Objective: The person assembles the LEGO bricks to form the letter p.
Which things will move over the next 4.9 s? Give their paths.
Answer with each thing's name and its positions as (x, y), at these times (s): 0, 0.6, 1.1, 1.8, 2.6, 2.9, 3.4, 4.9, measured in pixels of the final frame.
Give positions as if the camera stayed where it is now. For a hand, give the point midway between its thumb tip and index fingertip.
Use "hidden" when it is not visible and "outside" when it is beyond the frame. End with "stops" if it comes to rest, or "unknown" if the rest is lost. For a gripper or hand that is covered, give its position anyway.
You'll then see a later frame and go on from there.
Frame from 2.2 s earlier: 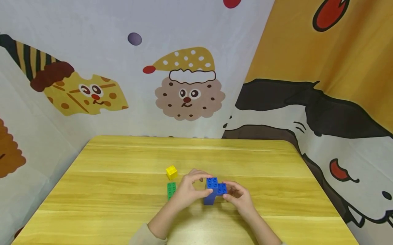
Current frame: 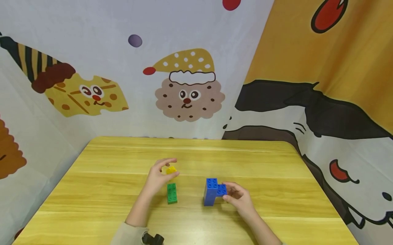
yellow square LEGO brick: (171, 171) (171, 171) (172, 172) (172, 172) (177, 167) (183, 167) (192, 169) (222, 178)
left hand: (179, 167) (174, 170) (173, 172) (172, 173) (178, 168) (183, 167) (192, 169) (224, 177)

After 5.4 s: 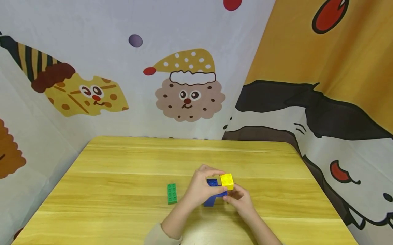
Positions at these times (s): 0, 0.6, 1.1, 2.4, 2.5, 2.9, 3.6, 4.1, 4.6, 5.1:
left hand: (228, 182) (229, 185) (230, 186) (229, 188) (229, 187) (223, 184) (203, 183) (188, 184) (177, 188) (174, 189)

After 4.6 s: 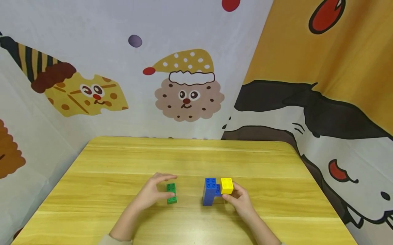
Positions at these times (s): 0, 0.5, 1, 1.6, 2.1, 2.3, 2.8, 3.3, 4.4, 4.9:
green rectangular LEGO brick: (171, 193) (171, 193) (171, 193) (175, 196) (177, 195) (178, 192) (181, 186) (186, 181) (209, 178) (216, 179)
left hand: (176, 187) (174, 188) (173, 191) (173, 194) (173, 193) (174, 192) (178, 186) (183, 181) (206, 179) (213, 180)

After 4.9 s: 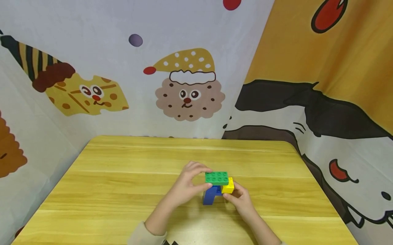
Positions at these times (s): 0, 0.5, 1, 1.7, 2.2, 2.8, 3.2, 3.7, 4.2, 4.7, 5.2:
left hand: (214, 180) (215, 181) (216, 182) (217, 182) (218, 182) (218, 183) (218, 183) (215, 183) (212, 180) (208, 176) (206, 175)

